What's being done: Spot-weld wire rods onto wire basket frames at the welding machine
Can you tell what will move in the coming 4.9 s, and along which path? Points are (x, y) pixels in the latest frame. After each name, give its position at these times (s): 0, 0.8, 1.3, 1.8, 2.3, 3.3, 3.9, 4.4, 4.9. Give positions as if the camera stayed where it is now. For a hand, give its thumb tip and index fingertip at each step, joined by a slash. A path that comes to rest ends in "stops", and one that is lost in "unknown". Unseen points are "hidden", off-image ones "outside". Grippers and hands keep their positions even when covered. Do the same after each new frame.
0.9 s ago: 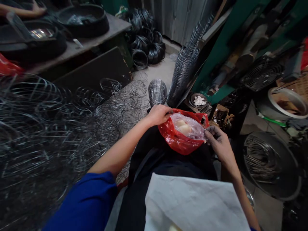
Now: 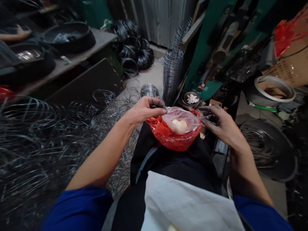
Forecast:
red plastic bag: (174, 133) (174, 133) (174, 133) (174, 133) (174, 133) (174, 133) (174, 133) (174, 133) (172, 127)
clear bag of pale food: (180, 122) (179, 122) (178, 123) (178, 124) (175, 123) (175, 121) stops
left hand: (167, 111)/(164, 112) (164, 118)/(160, 117) (161, 120)/(158, 119) (177, 113)/(174, 111) (182, 116)/(178, 108) (176, 113)/(173, 112) (172, 112)/(172, 114) (165, 126)/(161, 130) (154, 123)/(148, 126)
right hand: (202, 120)/(198, 109) (196, 123)/(196, 120) (200, 120)/(203, 109) (192, 116)/(190, 111) (174, 106)/(174, 105) (177, 110)/(177, 109) (175, 106)/(176, 109) (185, 111)/(185, 113) (192, 113)/(194, 115)

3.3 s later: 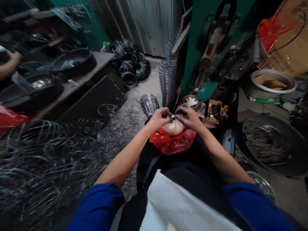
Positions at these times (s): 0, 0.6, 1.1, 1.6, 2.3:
red plastic bag: (173, 139) (173, 139) (173, 139) (171, 133) hidden
clear bag of pale food: (173, 126) (174, 126) (174, 124) (174, 124) (163, 136)
left hand: (173, 119)/(170, 118) (169, 118)/(170, 120) (165, 132)/(161, 137) (154, 130)/(150, 134) (112, 93)/(114, 87)
right hand: (174, 116)/(173, 115) (171, 113)/(173, 115) (183, 115)/(184, 117) (190, 116)/(193, 118) (199, 82)/(196, 66)

